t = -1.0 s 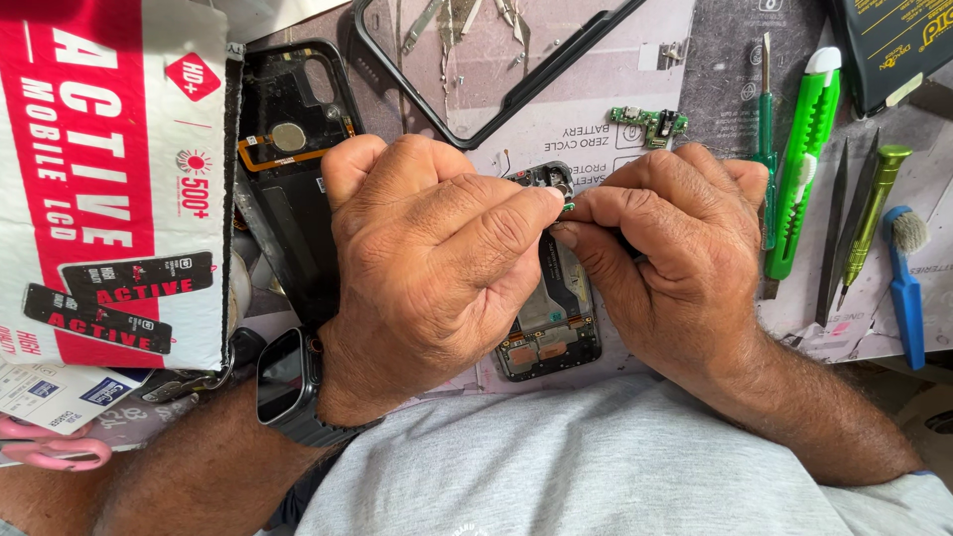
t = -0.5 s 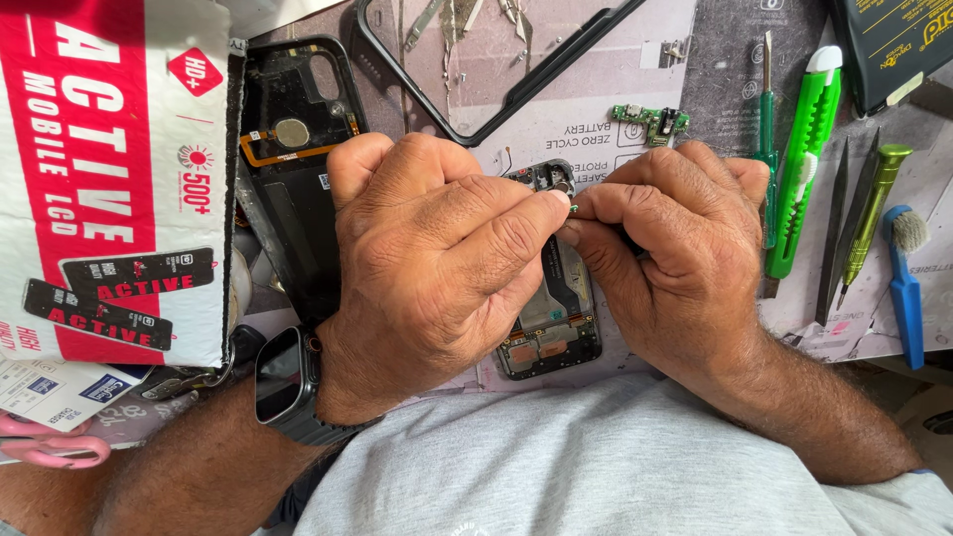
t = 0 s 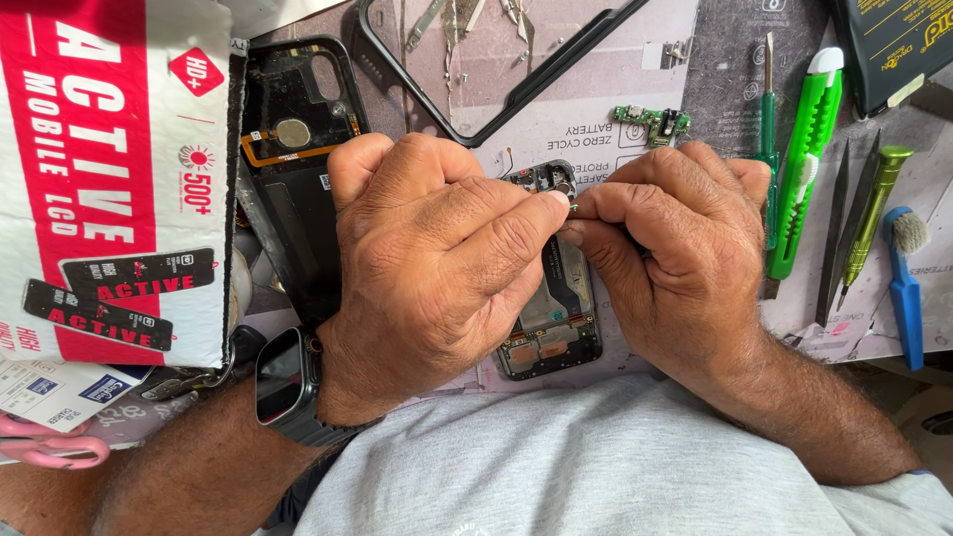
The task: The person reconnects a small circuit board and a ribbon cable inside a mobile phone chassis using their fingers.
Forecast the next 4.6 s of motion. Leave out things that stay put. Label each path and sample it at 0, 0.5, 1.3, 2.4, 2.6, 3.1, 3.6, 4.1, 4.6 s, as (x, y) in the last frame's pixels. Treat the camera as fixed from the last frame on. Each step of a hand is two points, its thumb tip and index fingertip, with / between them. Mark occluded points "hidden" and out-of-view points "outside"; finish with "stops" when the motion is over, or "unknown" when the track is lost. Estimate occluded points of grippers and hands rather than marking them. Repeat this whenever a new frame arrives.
left hand: (548, 237)/(566, 201) (551, 239)/(567, 203) (533, 231)/(558, 208) (533, 236)/(555, 210) (531, 235)/(556, 209) (528, 238)/(551, 212) (529, 240)/(550, 214) stops

